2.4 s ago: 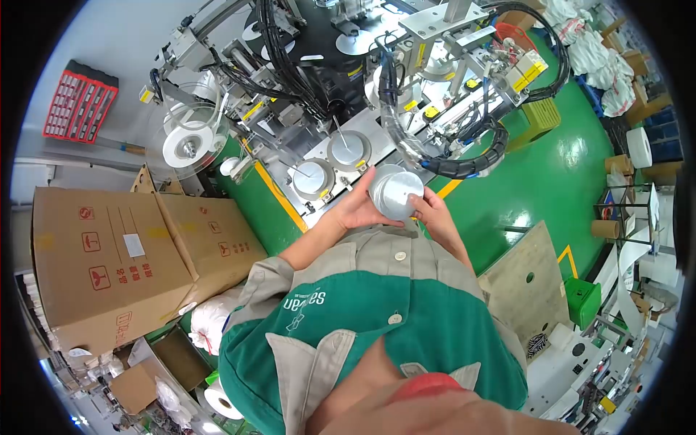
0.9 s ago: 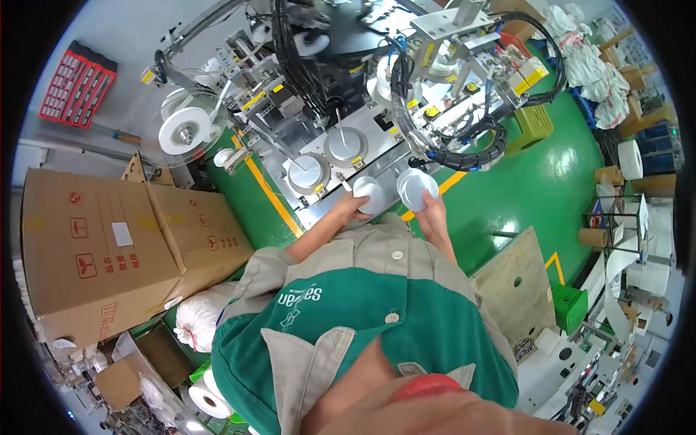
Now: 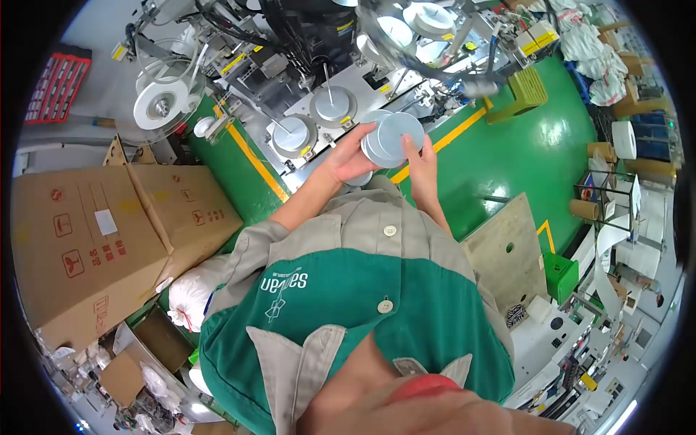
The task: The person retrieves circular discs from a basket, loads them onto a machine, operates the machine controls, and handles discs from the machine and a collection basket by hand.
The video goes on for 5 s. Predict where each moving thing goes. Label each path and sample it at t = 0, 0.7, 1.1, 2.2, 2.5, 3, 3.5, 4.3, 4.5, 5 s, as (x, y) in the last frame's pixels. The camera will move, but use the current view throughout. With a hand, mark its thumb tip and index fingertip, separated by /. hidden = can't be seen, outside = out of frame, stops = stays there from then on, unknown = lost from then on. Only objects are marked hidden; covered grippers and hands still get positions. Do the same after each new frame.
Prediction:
stack of silver discs: (391, 139) (378, 138) (371, 134) (396, 147) (381, 153) (388, 150) (387, 153) (328, 72) (329, 71) (339, 91)
silver disc: hidden (408, 140) (428, 130) (397, 137) (392, 138) stops
left hand: (374, 123)/(395, 126) (371, 135)/(377, 124) (365, 132)/(368, 125) (363, 126)/(378, 138) (365, 128)/(383, 135) (385, 150)/(384, 144) (377, 158)/(370, 149) (316, 84)/(327, 35) (320, 78)/(341, 36) (314, 100)/(347, 58)
right hand: (408, 137)/(407, 131) (417, 139)/(411, 135) (436, 135)/(438, 128) (403, 145)/(409, 133) (384, 162)/(392, 141) (393, 159)/(401, 144) (387, 156)/(392, 149) (395, 140)/(392, 134) (395, 147)/(393, 141) (370, 171)/(377, 169)

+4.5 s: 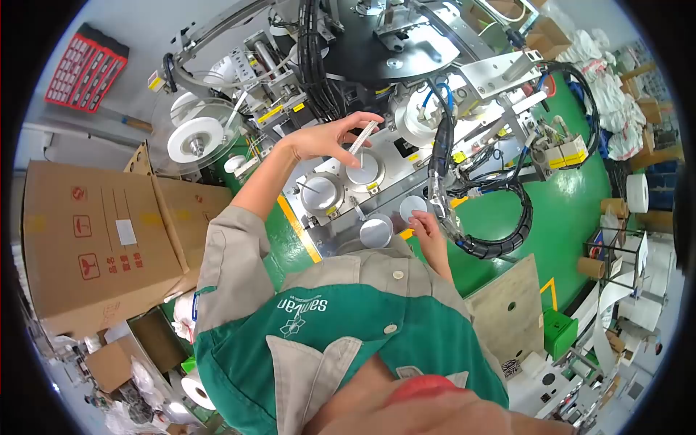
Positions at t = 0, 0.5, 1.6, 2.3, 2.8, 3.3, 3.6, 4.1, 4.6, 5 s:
stack of silver discs: (376, 232) (376, 232) (403, 210) (393, 203) (391, 212) (385, 207) (385, 211) (389, 214) (478, 222) (538, 193)
stack of silver discs: (363, 137) (369, 156) (362, 167) (362, 167) (362, 167) (362, 167) (362, 167) (362, 167) (362, 167) hidden
left hand: (357, 170)/(382, 121) (348, 181)/(384, 142) (389, 197)/(395, 159) (395, 190)/(392, 183) (387, 189)/(390, 191) (389, 190)/(388, 190) (389, 192)/(387, 189) (395, 204)/(395, 203) (491, 225)/(487, 215) (557, 193)/(547, 184)
right hand: (416, 224)/(414, 217) (389, 238)/(395, 235) (405, 208)/(413, 195) (391, 207)/(400, 192) (388, 216)/(393, 196) (387, 217)/(392, 199) (384, 218)/(391, 199) (392, 228)/(394, 214) (521, 229)/(514, 222) (618, 139)/(614, 133)

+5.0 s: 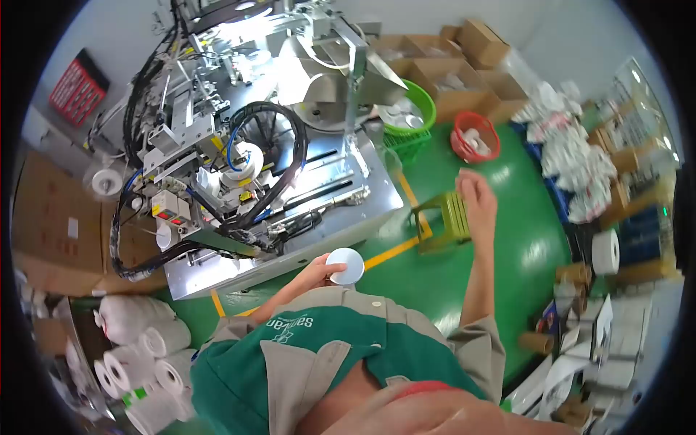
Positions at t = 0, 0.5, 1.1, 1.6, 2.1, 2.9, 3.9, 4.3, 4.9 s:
stack of silver discs: (345, 266) (370, 178) (351, 160) (325, 138) (301, 90) (297, 73) (439, 145) (453, 164) (393, 238)
silver disc: hidden hidden hidden hidden hidden (296, 61) (433, 130) (450, 145) (391, 220)
left hand: (345, 267)/(347, 256) (370, 176)/(364, 172) (351, 158)/(341, 164) (322, 136)/(314, 143) (302, 90)/(285, 88) (294, 65)/(290, 69) (435, 135)/(430, 141) (447, 154)/(445, 156) (394, 239)/(368, 251)
right hand: (466, 181)/(462, 174) outside outside outside outside outside (434, 127)/(427, 123) (456, 137)/(446, 133) (403, 223)/(395, 216)

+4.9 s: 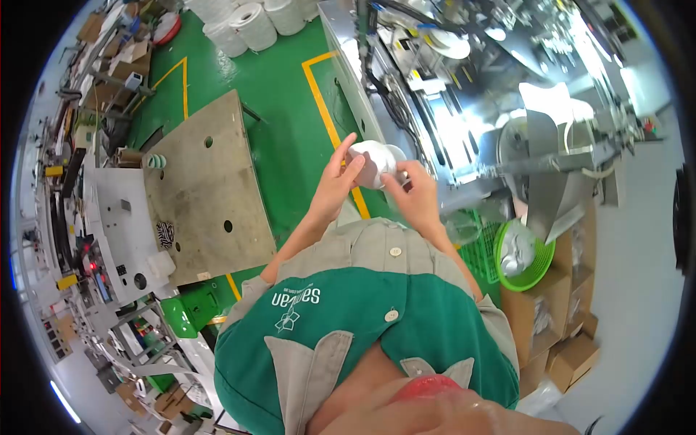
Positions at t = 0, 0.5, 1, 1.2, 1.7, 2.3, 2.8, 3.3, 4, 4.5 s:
stack of silver discs: (368, 164) (266, 91) (285, 26) (296, 8) outside outside outside outside outside outside
silver disc: hidden (353, 45) (353, 45) (353, 45) (353, 45) (353, 45) (353, 45) (353, 45) outside (252, 32)
silver disc: (389, 163) (257, 52) outside outside outside outside hidden hidden outside (283, 28)
left hand: (365, 159)/(355, 137) (220, 58)/(246, 55) outside/(267, 1) outside outside outside outside outside outside (289, 21)/(291, 27)
right hand: (386, 177)/(395, 171) (250, 67)/(256, 52) outside outside outside outside (347, 39)/(333, 57) (351, 47)/(340, 55) (319, 2)/(316, 4) (248, 42)/(256, 42)

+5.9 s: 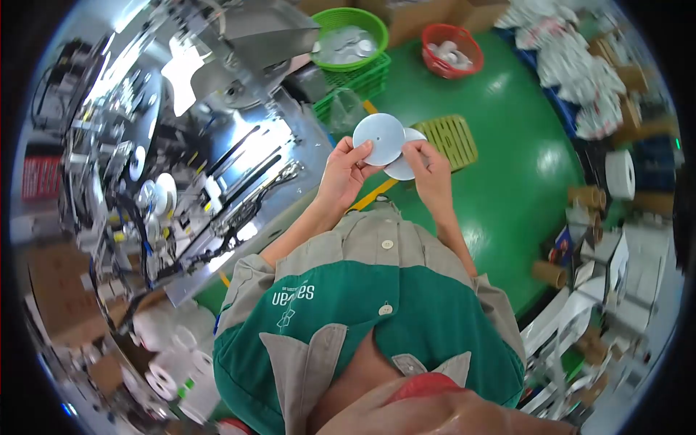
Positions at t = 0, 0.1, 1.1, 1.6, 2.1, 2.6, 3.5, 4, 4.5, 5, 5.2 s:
silver disc: (405, 154) (393, 131) (329, 166) (256, 179) (235, 175) (226, 179) (210, 179) (305, 106) (380, 44) (368, 34) (367, 38)
silver disc: (378, 139) (364, 123) (310, 178) (137, 281) (122, 257) (126, 252) hidden hidden hidden hidden hidden
left hand: (367, 144)/(362, 148) (350, 129)/(347, 135) (314, 189)/(306, 186) (142, 289)/(142, 289) (121, 264)/(123, 261) (125, 262)/(125, 261) (192, 186)/(210, 176) (302, 110)/(308, 106) (377, 42)/(377, 45) (351, 54)/(348, 57) (356, 57)/(346, 57)
right hand: (405, 151)/(403, 151) (391, 129)/(390, 130) (323, 171)/(328, 166) (260, 180)/(247, 159) (239, 183)/(233, 159) (232, 180)/(226, 158) (215, 177)/(211, 153) (314, 98)/(309, 85) (389, 43)/(382, 34) (376, 36)/(375, 34) (373, 40)/(373, 40)

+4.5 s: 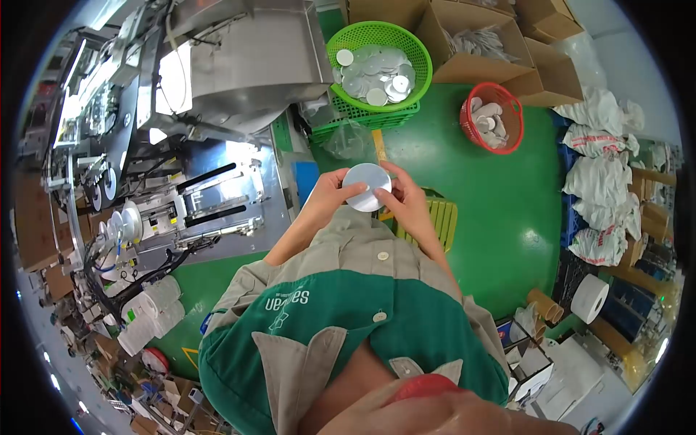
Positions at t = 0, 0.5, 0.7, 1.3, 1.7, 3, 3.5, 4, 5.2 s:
silver disc: (367, 187) (394, 106) (395, 103) (390, 89) (387, 86) (389, 88) (385, 88) (388, 87) (414, 90)
small stack of silver discs: (376, 97) (376, 97) (376, 95) (367, 85) (368, 81) (352, 69) (350, 72) (388, 83) (414, 86)
left hand: (364, 184)/(367, 177) (373, 98)/(369, 99) (382, 95)/(372, 90) (363, 84)/(360, 85) (363, 80)/(361, 80) (390, 65)/(384, 54) (350, 78)/(348, 67) (381, 81)/(378, 83) (353, 72)/(350, 74)
right hand: (377, 192)/(382, 165) (401, 108)/(403, 102) (401, 103)/(402, 101) (396, 89)/(396, 87) (390, 87)/(393, 80) (391, 93)/(389, 88) (389, 94)/(386, 88) (390, 86)/(393, 87) (414, 88)/(417, 91)

